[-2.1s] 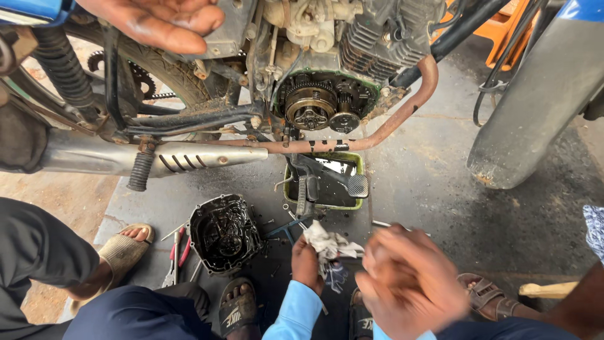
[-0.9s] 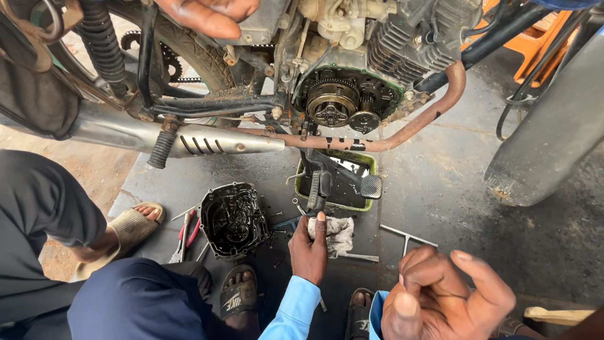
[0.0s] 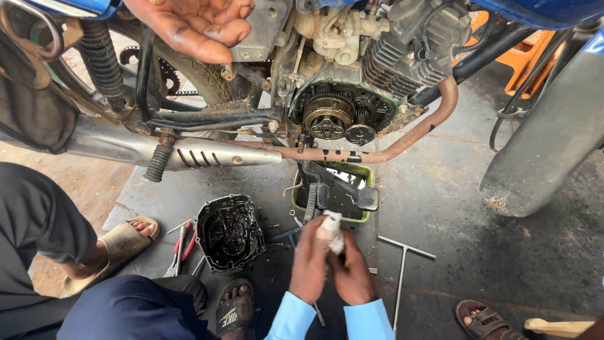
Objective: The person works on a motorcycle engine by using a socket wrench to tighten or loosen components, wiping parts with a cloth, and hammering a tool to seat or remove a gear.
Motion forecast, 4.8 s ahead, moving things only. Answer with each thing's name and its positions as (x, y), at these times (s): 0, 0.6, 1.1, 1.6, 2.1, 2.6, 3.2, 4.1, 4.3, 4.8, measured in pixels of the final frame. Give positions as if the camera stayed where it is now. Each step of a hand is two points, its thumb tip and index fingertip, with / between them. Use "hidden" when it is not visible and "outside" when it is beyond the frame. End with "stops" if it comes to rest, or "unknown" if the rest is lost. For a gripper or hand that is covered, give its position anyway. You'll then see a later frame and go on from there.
white and blue rag: (332, 232) (363, 230) (340, 238) (340, 242) (343, 237) (266, 245) (283, 249) (409, 328) (407, 316) (337, 258)
left hand: (324, 231)/(327, 218) (357, 249)/(349, 221) (336, 252)/(330, 232) (352, 255)/(342, 218) (337, 243)/(335, 212) (240, 220)/(231, 209) (286, 220)/(276, 219) (321, 273)/(316, 267) (322, 261)/(313, 264) (347, 261)/(349, 225)
right hand: (323, 253)/(328, 228) (354, 241)/(359, 227) (341, 244)/(339, 228) (335, 245)/(334, 237) (339, 241)/(337, 231) (314, 297)/(310, 279) (362, 248)/(360, 245) outside outside (353, 254)/(346, 240)

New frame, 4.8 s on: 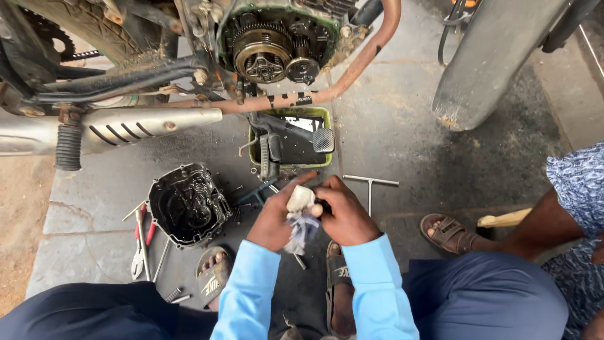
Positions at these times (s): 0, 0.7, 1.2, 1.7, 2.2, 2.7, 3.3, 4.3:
white and blue rag: (302, 212) (304, 136) (297, 132) (299, 134) (296, 128) (291, 117) (289, 118) (290, 122)
left hand: (312, 212)/(309, 175) (292, 144)/(289, 126) (299, 143)/(291, 125) (299, 146)/(289, 127) (296, 131)/(288, 115) (291, 123)/(283, 110) stops
right hand: (319, 204)/(309, 191) (344, 111)/(335, 112) (320, 100)/(327, 82) (330, 107)/(334, 100) (309, 105)/(317, 87) (304, 80)/(306, 69) (307, 88)/(306, 73) (308, 90)/(306, 72)

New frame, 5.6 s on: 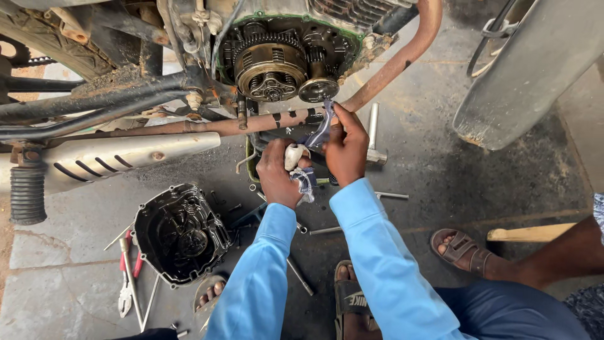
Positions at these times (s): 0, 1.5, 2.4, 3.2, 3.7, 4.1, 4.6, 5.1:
left hand: (296, 158)/(291, 143) (293, 160)/(289, 143) (296, 160)/(288, 145) (292, 161)/(286, 145) (300, 154)/(291, 143) (298, 163)/(296, 143) (310, 159)/(296, 139) (316, 159)/(297, 141)
right hand: (332, 118)/(330, 100) (317, 118)/(315, 94) (319, 116)/(321, 87) (321, 113)/(325, 85) (327, 125)/(324, 95) (335, 107)/(339, 107) (315, 106)/(318, 93) (318, 106)/(318, 94)

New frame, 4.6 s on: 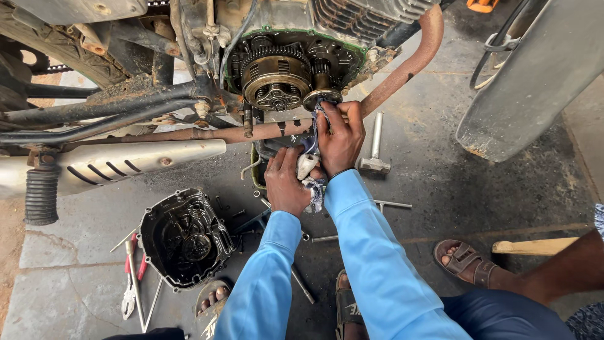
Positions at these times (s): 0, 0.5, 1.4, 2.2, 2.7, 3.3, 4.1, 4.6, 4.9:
left hand: (314, 168)/(301, 149) (319, 168)/(301, 150) (317, 167)/(299, 153) (302, 175)/(297, 153) (312, 171)/(299, 154) (312, 168)/(299, 150) (313, 174)/(299, 153) (298, 176)/(298, 155) (294, 175)/(294, 154)
right hand: (319, 117)/(322, 105) (322, 117)/(323, 106) (321, 124)/(320, 103) (324, 115)/(321, 104) (317, 120)/(319, 102) (347, 135)/(335, 108) (323, 119)/(323, 107) (322, 113)/(324, 98) (319, 120)/(320, 98)

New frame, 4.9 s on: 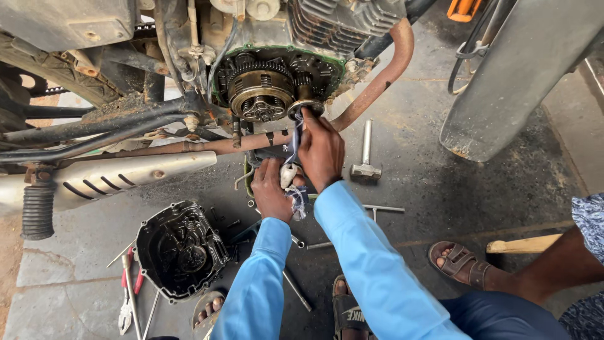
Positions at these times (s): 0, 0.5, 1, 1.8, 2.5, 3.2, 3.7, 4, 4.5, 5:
white and blue rag: (292, 173) (292, 165) (297, 174) (298, 176) (300, 171) (298, 172) (299, 172) (294, 162) (292, 173) (315, 262)
left hand: (284, 183)/(283, 162) (284, 179)/(282, 162) (292, 180)/(285, 160) (296, 180)/(290, 165) (294, 179)/(289, 162) (289, 178)/(288, 158) (283, 180)/(284, 158) (282, 184)/(282, 158) (280, 185)/(278, 162) (315, 260)/(305, 251)
right hand: (306, 128)/(306, 106) (313, 123)/(311, 115) (319, 130)/(313, 107) (311, 133)/(306, 114) (319, 129)/(324, 120) (314, 131)/(314, 107) (317, 133)/(318, 102) (299, 127)/(296, 119) (314, 139)/(310, 117) (339, 227)/(337, 226)

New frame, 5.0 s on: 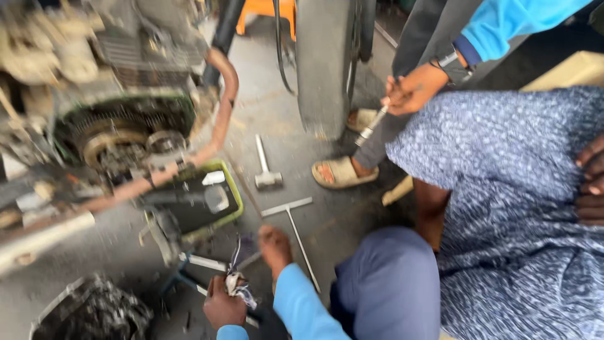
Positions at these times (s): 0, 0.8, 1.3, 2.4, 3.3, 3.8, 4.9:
white and blue rag: (238, 281) (248, 311) (253, 315) stops
slim metal punch tool: (374, 123) (311, 185) (275, 210) (202, 187) (189, 161) (196, 161) (208, 169)
small steel hammer: (265, 167) (265, 167) (265, 167) (265, 167) (265, 167) (265, 167) (289, 182)
left hand: (241, 281)/(230, 277) outside/(242, 332) (260, 322)/(234, 308) (191, 218)/(179, 204) (188, 183)/(184, 168) (199, 180)/(201, 158) (204, 173)/(205, 159)
right hand: (257, 243)/(255, 243) (324, 175)/(309, 173) (267, 221)/(264, 214) (207, 189)/(203, 184) (198, 160)/(199, 154) (198, 152)/(203, 149) (283, 186)/(282, 185)

